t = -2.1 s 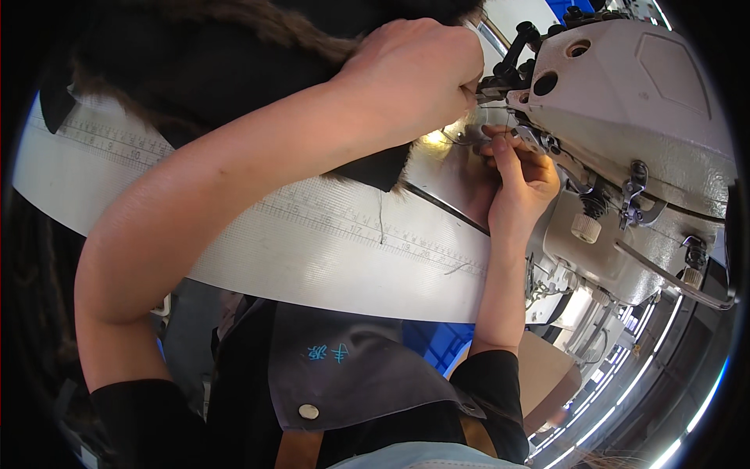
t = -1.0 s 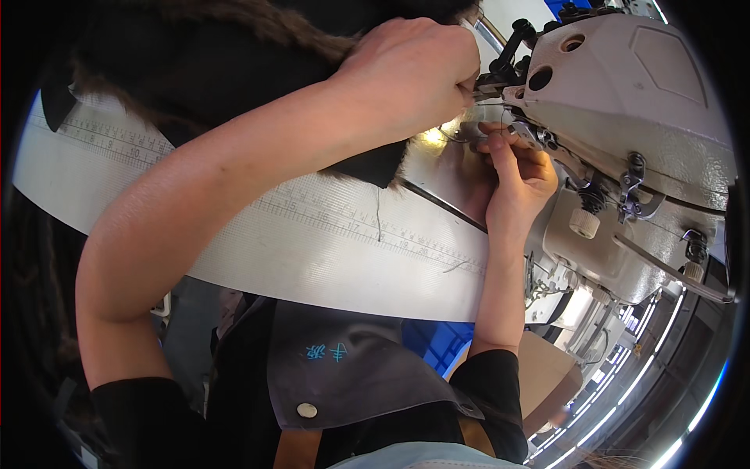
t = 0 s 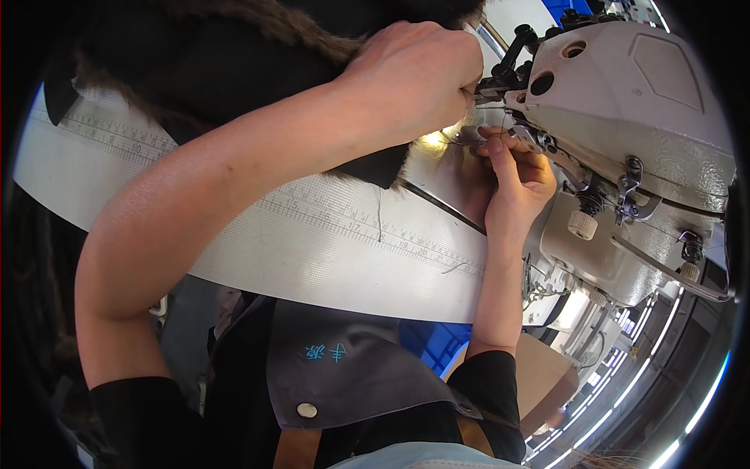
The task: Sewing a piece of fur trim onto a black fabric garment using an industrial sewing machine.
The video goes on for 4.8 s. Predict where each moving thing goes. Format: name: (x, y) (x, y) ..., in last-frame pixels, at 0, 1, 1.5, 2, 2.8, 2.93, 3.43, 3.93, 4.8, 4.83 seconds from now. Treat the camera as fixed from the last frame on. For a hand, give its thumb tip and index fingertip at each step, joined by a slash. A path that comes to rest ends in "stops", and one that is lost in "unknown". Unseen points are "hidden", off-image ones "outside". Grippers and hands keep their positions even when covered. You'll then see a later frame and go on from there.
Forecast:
dark sewing thread: (490, 109) (484, 107) (477, 108) (475, 106) (478, 102) (478, 102) (478, 103) (475, 108) stops
right hand: (491, 141)/(497, 139) (487, 128)/(496, 116) (474, 118)/(485, 107) (474, 116)/(482, 105) (481, 113)/(480, 103) (480, 114)/(479, 104) (479, 117)/(487, 105) (480, 120)/(482, 107) stops

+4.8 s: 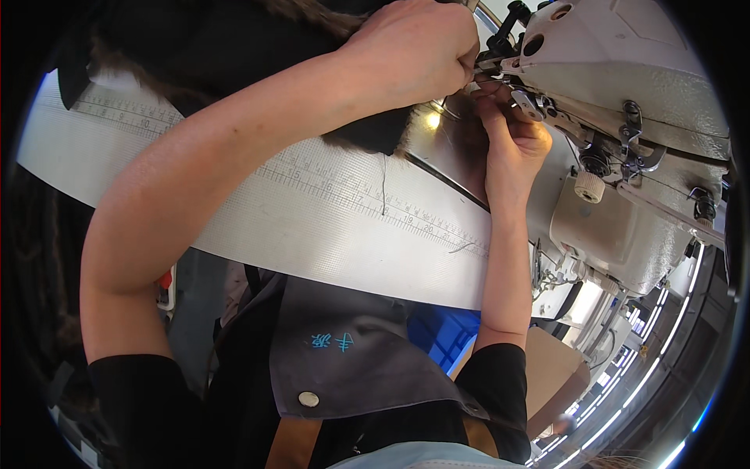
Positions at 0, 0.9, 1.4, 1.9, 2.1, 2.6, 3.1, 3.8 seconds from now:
right hand: (483, 103)/(483, 87) (480, 91)/(485, 81) (481, 90)/(483, 82) (482, 89)/(483, 82) (483, 89)/(481, 83) (490, 96)/(488, 96) (496, 98)/(491, 100) (479, 87)/(480, 77)

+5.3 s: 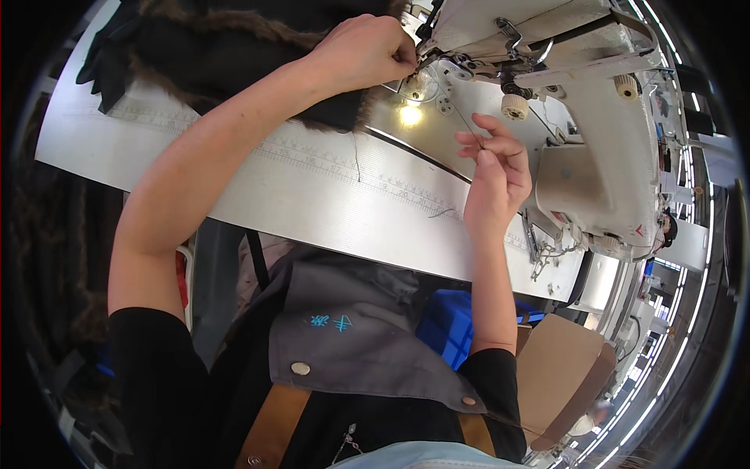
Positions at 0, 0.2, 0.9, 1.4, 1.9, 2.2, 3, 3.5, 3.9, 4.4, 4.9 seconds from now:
black garment with brown fur trim: (234, 53) (234, 53) (234, 53) (234, 53) (234, 53) (234, 53) (234, 53) (234, 53) (234, 53) (234, 53) (264, 25)
dark sewing thread: (462, 120) (459, 134) (436, 136) (439, 90) (404, 90) (427, 90) (413, 74) (431, 76) (457, 98) (491, 115) (491, 115)
left hand: (404, 68)/(407, 62) (403, 66)/(406, 59) (429, 74)/(425, 64) (420, 71)/(412, 69) (390, 66)/(384, 54) (390, 45)/(381, 35) (389, 64)/(383, 55) (402, 59)/(394, 49) (396, 68)/(392, 58) (309, 24)/(320, 8) outside
right hand: (484, 146)/(480, 141) (498, 151)/(494, 149) (438, 174)/(434, 170) (440, 124)/(437, 95) (418, 106)/(412, 86) (432, 108)/(433, 104) (425, 70)/(426, 74) (461, 88)/(454, 80) (484, 123)/(480, 117) (430, 166)/(440, 137) (332, 135)/(354, 125)

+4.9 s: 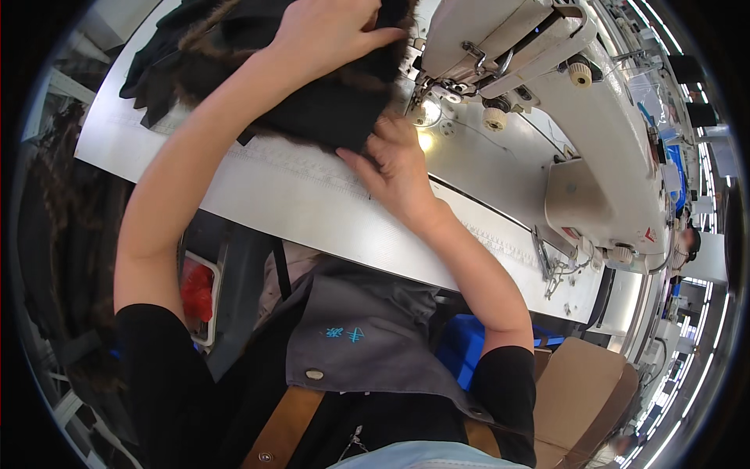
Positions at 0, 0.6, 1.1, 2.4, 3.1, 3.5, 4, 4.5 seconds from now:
black garment with brown fur trim: (281, 64) (295, 99) (281, 93) (302, 105) (299, 114) (300, 113) (303, 104) (294, 98)
left hand: (383, 32)/(367, 22) (394, 82)/(368, 80) (389, 83)/(361, 84) (392, 94)/(413, 75) (395, 100)/(418, 82) (405, 93)/(428, 80) (410, 53)/(418, 45) (369, 162)/(378, 130)
right hand: (344, 159)/(363, 151) (326, 115)/(325, 78) (355, 221)/(345, 189) (380, 195)/(355, 156) (393, 153)/(395, 142) (408, 157)/(398, 142) (424, 150)/(408, 128) (395, 180)/(392, 158)

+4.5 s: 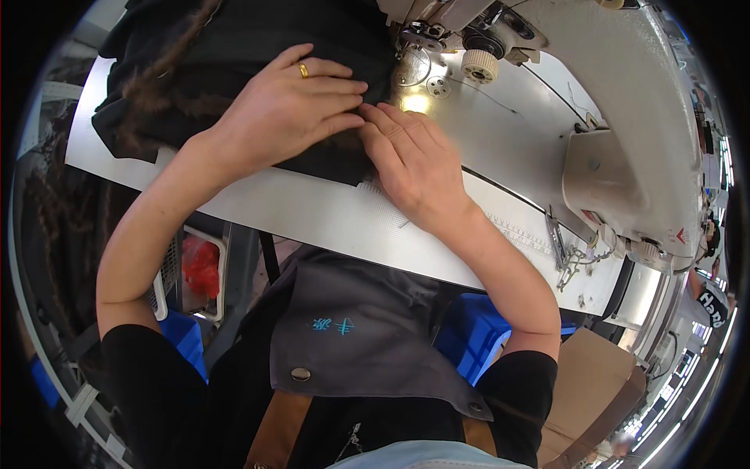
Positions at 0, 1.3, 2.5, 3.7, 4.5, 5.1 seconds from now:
black garment with brown fur trim: (246, 70) (251, 64) (251, 58) (251, 55) (254, 48) (254, 64)
left hand: (343, 132)/(352, 94) (329, 125)/(354, 89) (340, 153)/(391, 84) (358, 127)/(402, 72) (361, 120)/(397, 79) (368, 172)/(375, 98)
right hand: (375, 152)/(369, 126) (379, 160)/(380, 146) (388, 160)/(385, 134) (406, 134)/(408, 99) (406, 130)/(404, 99) (403, 128)/(396, 106)

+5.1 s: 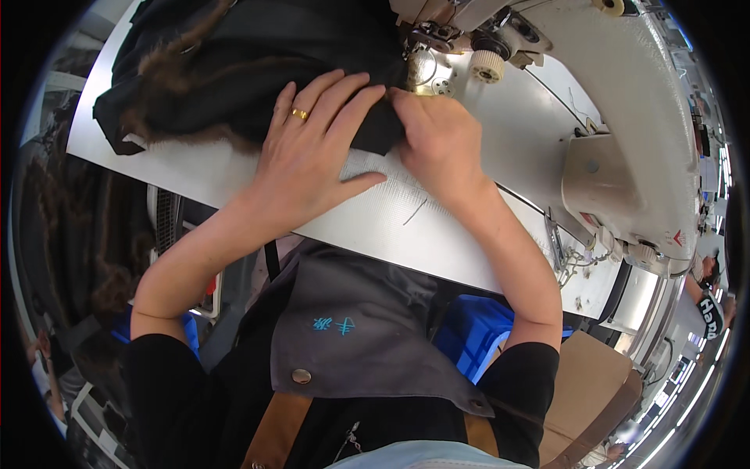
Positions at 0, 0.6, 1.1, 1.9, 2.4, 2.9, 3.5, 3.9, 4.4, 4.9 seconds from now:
left hand: (368, 169)/(376, 95) (317, 112)/(349, 94) (337, 93)/(369, 74) (383, 61)/(384, 54) (359, 87)/(387, 72) (332, 80)/(365, 70) (347, 91)/(381, 77) (352, 88)/(385, 78) (350, 89)/(377, 81) (359, 82)/(377, 80)
right hand: (403, 127)/(396, 104) (368, 136)/(365, 105) (378, 139)/(380, 117) (377, 143)/(379, 119) (374, 141)/(376, 119) (374, 141)/(376, 119) (374, 138)/(376, 118) (378, 141)/(378, 118) (395, 136)/(394, 105) (395, 135)/(395, 105)

